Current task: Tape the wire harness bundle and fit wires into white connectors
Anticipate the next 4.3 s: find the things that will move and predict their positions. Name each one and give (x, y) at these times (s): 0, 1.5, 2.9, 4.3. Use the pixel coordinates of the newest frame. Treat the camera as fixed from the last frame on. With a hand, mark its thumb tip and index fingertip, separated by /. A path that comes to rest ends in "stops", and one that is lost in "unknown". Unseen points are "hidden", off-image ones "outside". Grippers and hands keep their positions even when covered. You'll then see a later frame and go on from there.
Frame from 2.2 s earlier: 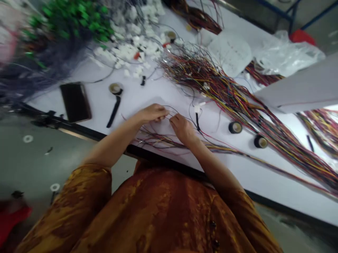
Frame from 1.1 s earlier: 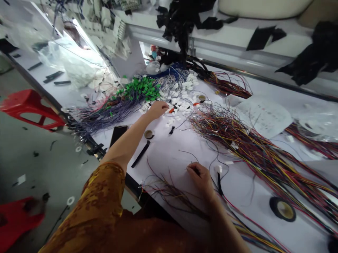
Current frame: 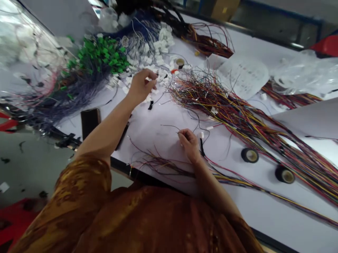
multicolored wire harness: (222, 179) (210, 178) (210, 178) (221, 187)
left hand: (154, 84)/(156, 81) (165, 143)/(166, 141) (166, 142)/(166, 143) (168, 146)/(167, 142)
right hand: (179, 134)/(179, 136) (173, 142)/(173, 145) (171, 145)/(171, 148) unknown

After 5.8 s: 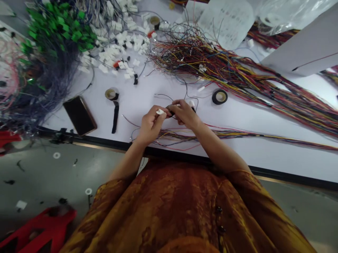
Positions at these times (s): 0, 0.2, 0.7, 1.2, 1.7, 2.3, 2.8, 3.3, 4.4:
multicolored wire harness: (219, 134) (220, 135) (220, 135) (222, 135) (216, 136) (220, 138) (219, 134) (217, 138) (209, 137)
black tape roll: (172, 111) (172, 110) (182, 100) (186, 111) (187, 110) (200, 103) (222, 102) (239, 100) (249, 109)
white plastic connector: (160, 112) (157, 109) (154, 109) (163, 101) (165, 100) (174, 104) (175, 108) (160, 110) (171, 99)
left hand: (166, 112)/(166, 112) (164, 111)/(165, 111) (158, 105)/(159, 107) (173, 102)/(170, 107) (173, 102)/(173, 106) (184, 101)/(181, 107) (188, 104)/(184, 112) (172, 103)/(173, 110) (149, 137)/(155, 133)
right hand: (170, 107)/(175, 105) (170, 106)/(173, 104) (186, 94)/(184, 91) (184, 104)/(188, 102) (180, 114)/(180, 112) (188, 104)/(190, 108) (190, 113)/(194, 117) (230, 96)/(234, 103) (214, 105)/(214, 104)

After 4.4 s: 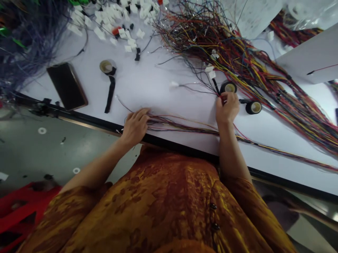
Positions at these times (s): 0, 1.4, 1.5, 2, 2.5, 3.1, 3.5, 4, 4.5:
multicolored wire harness: (209, 131) (212, 135) (212, 136) (208, 135) (208, 136) (206, 136) (215, 142) (208, 138) (211, 137)
white plastic connector: (175, 84) (172, 77) stops
left hand: (146, 123)/(152, 120) (150, 108)/(153, 106) (153, 108)/(156, 106) (158, 108)/(160, 108) (151, 110)/(155, 108) (150, 107)/(152, 107) (144, 120)/(149, 116) (152, 137)/(155, 130) (159, 121)/(160, 121)
right hand: (219, 98)/(219, 97) (229, 133)/(227, 133) (230, 133)/(228, 133) (210, 127)/(209, 127) (174, 115)/(174, 117) (173, 111)/(173, 115) (187, 116)/(186, 114) (219, 140)/(218, 139) (219, 143)/(217, 140)

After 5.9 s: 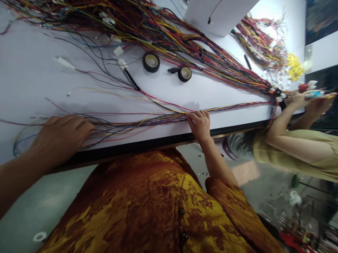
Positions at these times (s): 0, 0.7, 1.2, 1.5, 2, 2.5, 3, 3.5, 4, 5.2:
multicolored wire harness: (172, 117) (168, 118) (155, 120) (165, 120) (156, 119) (151, 107) (145, 103) (149, 109) (152, 113) (151, 113)
small black connector: hidden hidden hidden hidden hidden hidden (56, 90) (51, 90) (43, 90) (54, 92)
left hand: (88, 132)/(89, 136) (92, 131)/(89, 133) (95, 128)/(93, 127) (85, 126)/(85, 119) (37, 99)/(43, 100) outside (64, 94)/(62, 94) (51, 91)/(56, 93) (39, 88)/(47, 92) (49, 88)/(57, 93)
right hand: (186, 116)/(184, 117) (187, 119)/(186, 121) (160, 126)/(160, 127) (202, 98)/(199, 110) (85, 101)/(93, 110) (70, 81)/(78, 86) (64, 87)/(73, 91) (65, 92)/(75, 96) (68, 93)/(77, 98) (70, 95)/(80, 100)

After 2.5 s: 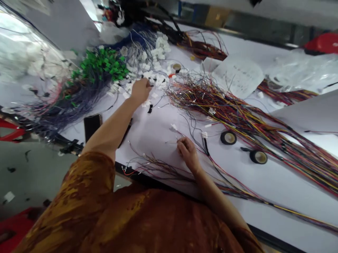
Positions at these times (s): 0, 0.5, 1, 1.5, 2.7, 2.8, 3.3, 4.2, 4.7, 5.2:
multicolored wire harness: (224, 190) (222, 187) (222, 190) (223, 195) (222, 195) (222, 195) (221, 194) (213, 186) (208, 183) (206, 184)
small black connector: hidden (171, 146) (170, 146) (166, 142) (169, 144) (169, 144) (169, 146) (187, 121) stops
left hand: (150, 92)/(151, 91) (172, 148)/(169, 146) (169, 147)/(168, 145) (165, 143)/(164, 142) (168, 144)/(167, 144) (169, 145)/(167, 144) (170, 148)/(167, 147) (164, 142)/(163, 137) (149, 168)/(153, 162) (148, 169)/(145, 158)
right hand: (178, 142)/(178, 144) (174, 146)/(175, 147) (172, 147)/(173, 148) (173, 148)/(174, 150) (173, 149)/(174, 151) (172, 149)/(174, 152) (173, 151)/(173, 154) (205, 151)/(203, 151) (219, 179)/(216, 174) (202, 157)/(200, 157)

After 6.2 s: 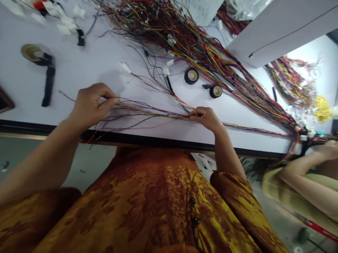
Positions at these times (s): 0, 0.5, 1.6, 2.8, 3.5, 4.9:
multicolored wire harness: (180, 116) (185, 118) (182, 119) (177, 119) (187, 125) (181, 119)
left hand: (118, 100)/(115, 101) (123, 108)/(126, 107) (133, 114)/(130, 112) (158, 125)/(155, 108) (130, 120)/(136, 116) (113, 118)/(116, 118)
right hand: (191, 117)/(189, 117) (196, 119)/(195, 121) (192, 125)/(190, 126) (185, 122)/(185, 124) (257, 99)/(240, 111) (128, 75)/(129, 82)

